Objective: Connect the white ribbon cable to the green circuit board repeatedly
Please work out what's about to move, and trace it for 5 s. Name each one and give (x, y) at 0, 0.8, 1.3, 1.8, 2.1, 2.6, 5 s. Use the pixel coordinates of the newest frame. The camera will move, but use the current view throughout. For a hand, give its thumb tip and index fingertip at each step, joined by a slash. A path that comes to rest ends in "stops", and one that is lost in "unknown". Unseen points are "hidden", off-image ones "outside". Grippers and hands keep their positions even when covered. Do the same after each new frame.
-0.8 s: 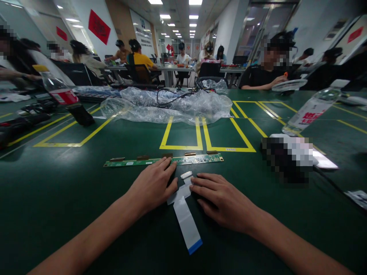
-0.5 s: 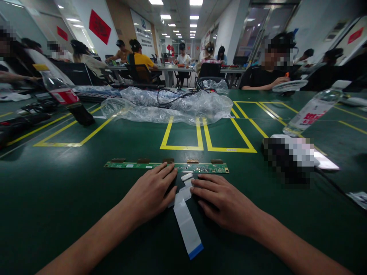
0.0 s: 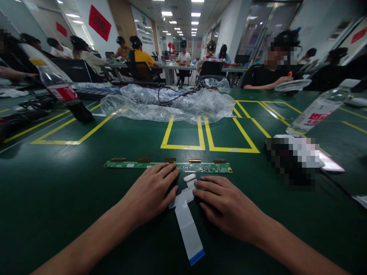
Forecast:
green circuit board strip: (168, 167) (169, 168) (168, 168) (169, 168) (168, 169) (172, 169) (39, 156)
white ribbon cable with blue tip: (183, 213) (180, 215) (172, 210) (173, 210) (171, 211) (173, 211) hidden
left hand: (177, 187)/(181, 169) (179, 195)/(192, 182) (179, 193)/(191, 178) (177, 194)/(190, 182) (178, 193)/(190, 181) (182, 190)/(191, 179) unknown
right hand: (204, 205)/(191, 192) (207, 198)/(195, 180) (208, 198)/(195, 182) (208, 196)/(196, 181) (208, 197)/(195, 181) (208, 195)/(196, 179) (210, 192)/(198, 182)

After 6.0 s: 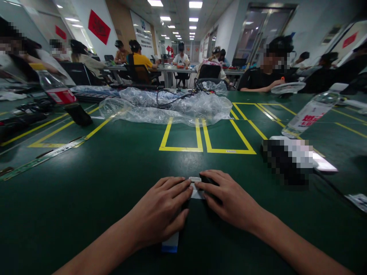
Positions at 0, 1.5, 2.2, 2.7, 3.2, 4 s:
green circuit board strip: (46, 157) (69, 166) (166, 173) stops
white ribbon cable with blue tip: (174, 209) (174, 213) (175, 217) (175, 220) (173, 218) (170, 216)
left hand: (186, 210)/(197, 190) (108, 161)/(100, 157) (185, 198)/(187, 175) (186, 201)/(190, 180) (179, 200)/(191, 187) (181, 199)/(190, 185)
right hand: (206, 194)/(194, 184) (207, 197)/(194, 188) (205, 200)/(194, 189) stops

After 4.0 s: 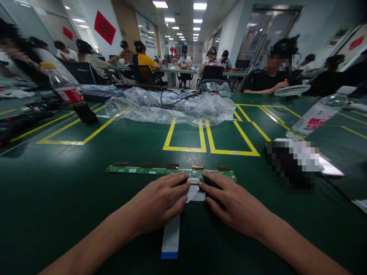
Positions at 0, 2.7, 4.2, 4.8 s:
green circuit board strip: (170, 172) (48, 158) (48, 158) (93, 153)
white ribbon cable with blue tip: (174, 215) (50, 180) (178, 218) (177, 217)
left hand: (186, 198)/(194, 185) (52, 169)/(65, 161) (179, 196)/(193, 182) unknown
right hand: (209, 200)/(197, 184) (208, 201)/(198, 193) (208, 203)/(194, 190) (208, 204)/(193, 190)

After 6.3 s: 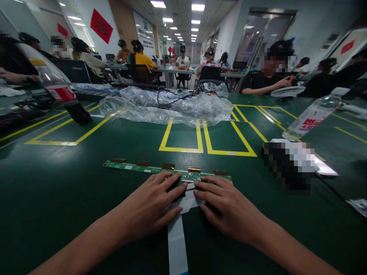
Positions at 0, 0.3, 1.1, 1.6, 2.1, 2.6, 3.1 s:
white ribbon cable with blue tip: (175, 222) (176, 223) (164, 218) stops
left hand: (180, 207)/(189, 186) (176, 207)/(190, 188) (177, 200)/(187, 185) (177, 200)/(187, 185) (179, 204)/(187, 183) (178, 196)/(188, 182) (179, 190)/(185, 179)
right hand: (203, 206)/(191, 194) (203, 206)/(191, 194) (204, 206)/(192, 189) stops

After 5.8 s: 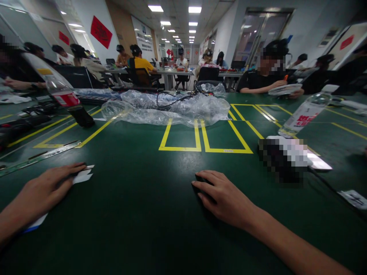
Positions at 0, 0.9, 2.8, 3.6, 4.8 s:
green circuit board strip: (39, 158) (39, 158) hidden (168, 160) (168, 165)
white ribbon cable with blue tip: hidden (159, 206) (168, 209) (165, 208) (162, 208)

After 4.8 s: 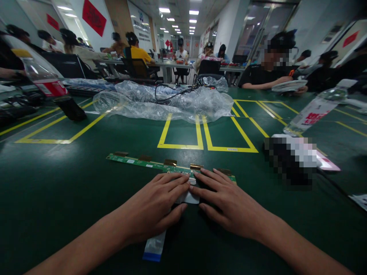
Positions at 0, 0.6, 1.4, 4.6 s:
green circuit board strip: (169, 168) (173, 168) (171, 169) (167, 189)
left hand: (185, 206)/(194, 185) (170, 205)/(186, 185) (173, 203)/(187, 182) (143, 168)/(148, 158)

